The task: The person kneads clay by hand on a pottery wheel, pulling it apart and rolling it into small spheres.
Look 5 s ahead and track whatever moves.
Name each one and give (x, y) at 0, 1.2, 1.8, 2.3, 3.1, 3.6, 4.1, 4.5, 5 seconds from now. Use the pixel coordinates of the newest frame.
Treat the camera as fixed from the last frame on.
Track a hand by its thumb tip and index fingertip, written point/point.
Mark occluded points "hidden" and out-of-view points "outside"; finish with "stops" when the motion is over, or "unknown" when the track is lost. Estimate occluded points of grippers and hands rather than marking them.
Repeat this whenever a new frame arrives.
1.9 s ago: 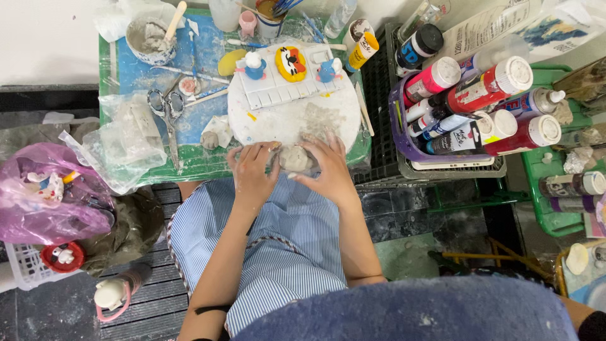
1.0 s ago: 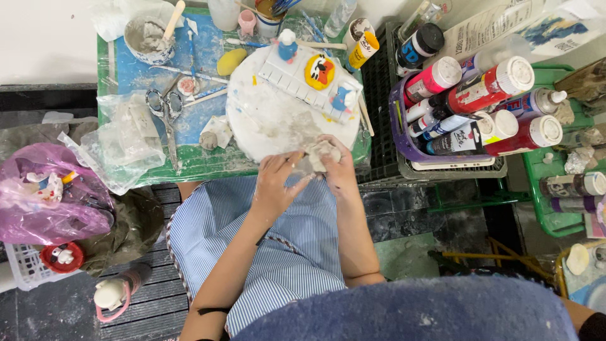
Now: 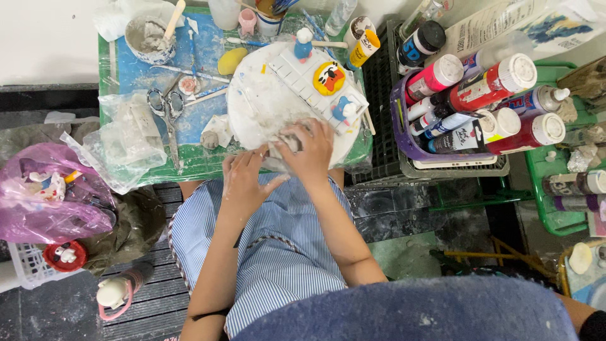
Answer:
gray clay lump: (288, 145) (276, 147) (281, 142) (279, 135) (282, 141) (286, 149) (337, 155) (265, 169) (261, 185)
round white pottery wheel: (294, 104) (289, 118) stops
white clay plaque with colorful figurines: (320, 84) (308, 96) stops
left hand: (288, 181)/(264, 145) (282, 159)/(270, 136) (280, 149)/(274, 136) (278, 144)/(268, 134) (265, 161)/(252, 133) (262, 173)/(250, 149) (272, 180)/(259, 158) (238, 173)/(260, 153) (263, 182)/(264, 172)
right hand: (277, 142)/(287, 133) (290, 144)/(287, 128) (294, 154)/(289, 120) (290, 145)/(291, 122) (308, 149)/(324, 113) (274, 151)/(283, 136) (359, 151)/(344, 135) (289, 222)/(286, 170) (308, 164)/(287, 152)

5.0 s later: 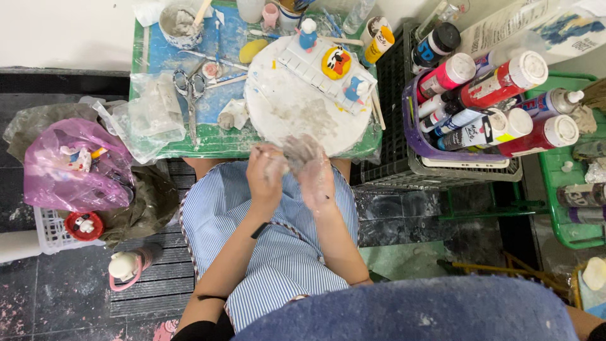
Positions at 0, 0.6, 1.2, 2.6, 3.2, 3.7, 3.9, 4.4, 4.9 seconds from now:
gray clay lump: (276, 164) (314, 166) (273, 168) (280, 174) (258, 166) (256, 166) (257, 166) (259, 165) (277, 165)
left hand: (277, 160)/(280, 152) (265, 158)/(271, 136) (277, 166)/(276, 155) (287, 178)/(285, 160) (263, 170)/(259, 152) (259, 170)/(255, 151) (261, 171)/(258, 153) (261, 169)/(259, 152) (271, 171)/(272, 148)
right hand: (321, 147)/(302, 135) (332, 162)/(318, 156) (311, 151)/(289, 144) (293, 169)/(319, 144) (299, 168)/(308, 152) (308, 175)/(312, 178) (308, 177)/(313, 178) (302, 174)/(313, 164) (275, 181)/(282, 159)

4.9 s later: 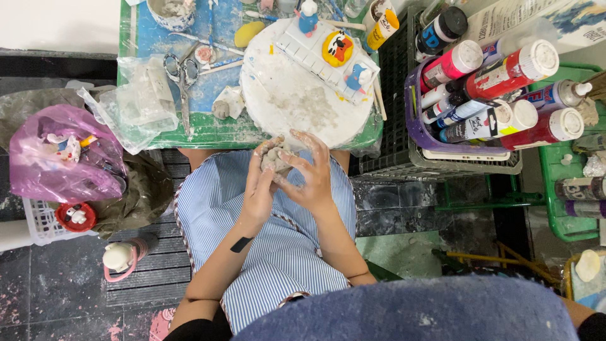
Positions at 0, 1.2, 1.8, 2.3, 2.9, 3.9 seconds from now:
gray clay lump: (277, 159) (257, 160) (298, 176) (334, 161) (257, 172) (328, 174)
left hand: (270, 165)/(272, 140) (214, 152)/(248, 136) (293, 208)/(292, 151) (260, 169)/(256, 135) (252, 166)/(247, 146) (269, 166)/(268, 141)
right hand: (274, 175)/(283, 153) (298, 202)/(276, 188) (316, 147)/(287, 142) (368, 163)/(333, 148) (331, 148)/(314, 132) (372, 154)/(333, 164)

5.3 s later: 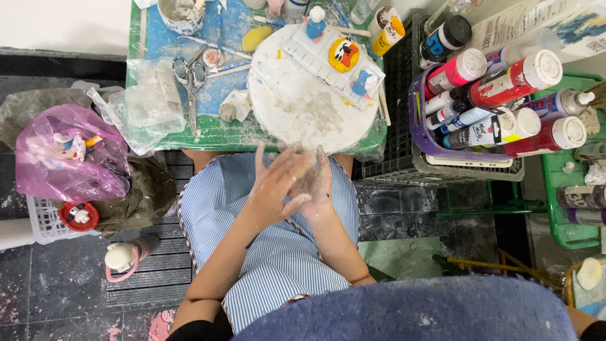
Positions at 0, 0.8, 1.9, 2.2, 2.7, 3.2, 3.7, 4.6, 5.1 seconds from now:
gray clay lump: (305, 180) (331, 142) (295, 172) (324, 168) (267, 160) (325, 165) (346, 130) (321, 109) (334, 131)
white clay plaque with colorful figurines: (335, 63) (335, 63) (335, 63) (335, 63) (335, 63) (335, 63) (335, 63) (330, 56) (318, 55)
left hand: (310, 194)/(310, 159) (282, 164)/(283, 144) (312, 209)/(292, 156) (273, 159)/(271, 134) (272, 151)/(271, 144) (282, 188)/(280, 146) (285, 160)/(278, 137) (289, 164)/(281, 142) (294, 164)/(285, 141)
right hand: (322, 150)/(293, 144) (325, 151)/(348, 124) (323, 149)/(296, 148) (350, 157)/(329, 158) (344, 144)/(332, 138) (350, 145)/(331, 152) (376, 150)/(359, 121) (320, 134)/(329, 111) (326, 141)/(336, 116)

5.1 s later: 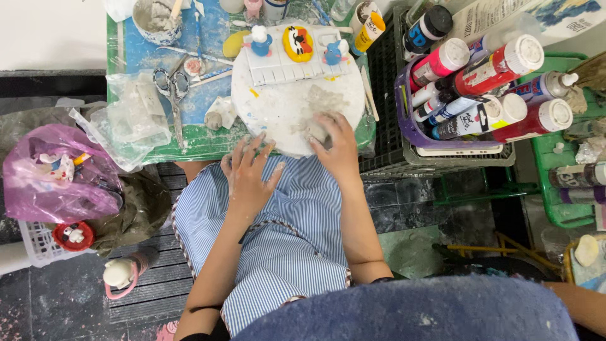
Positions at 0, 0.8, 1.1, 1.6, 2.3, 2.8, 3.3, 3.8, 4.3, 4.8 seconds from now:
gray clay lump: (319, 132) (318, 110) (319, 104) (323, 106) (304, 81) (309, 80) (322, 112) (377, 112) (365, 149) (275, 156)
left hand: (281, 168)/(271, 145) (277, 162)/(267, 142) (275, 157)/(267, 138) (277, 161)/(270, 140) (277, 163)/(272, 145) (280, 165)/(274, 146) (281, 171)/(277, 151) (278, 167)/(274, 150) (280, 177)/(276, 151) (256, 144)/(279, 138)
right hand: (312, 142)/(320, 116) (317, 120)/(318, 94) (329, 110)/(325, 88) (355, 83)/(347, 67) (300, 79)/(303, 70) (305, 81)/(305, 74) (319, 129)/(326, 100) (396, 111)/(382, 93) (398, 132)/(373, 144) (339, 189)/(310, 150)

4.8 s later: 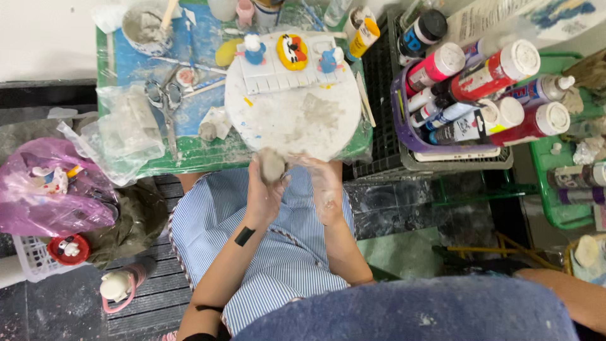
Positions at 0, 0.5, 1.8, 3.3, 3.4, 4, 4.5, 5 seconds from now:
gray clay lump: (272, 166) (323, 179) (314, 180) (283, 175) (269, 177) (287, 176) (317, 162) (312, 161)
left hand: (253, 155)/(275, 148) (290, 204)/(282, 161) (276, 184)/(277, 159) (273, 179)/(271, 152) (250, 166)/(270, 159) (270, 206)/(279, 158) (256, 178)/(252, 156) (264, 181)/(262, 165)
right hand: (336, 200)/(306, 160) (345, 150)/(327, 167) (339, 163)/(316, 181) (334, 176)/(309, 165) (318, 209)/(299, 178) (305, 162)/(281, 157) (336, 157)/(321, 145) (314, 159)/(316, 142)

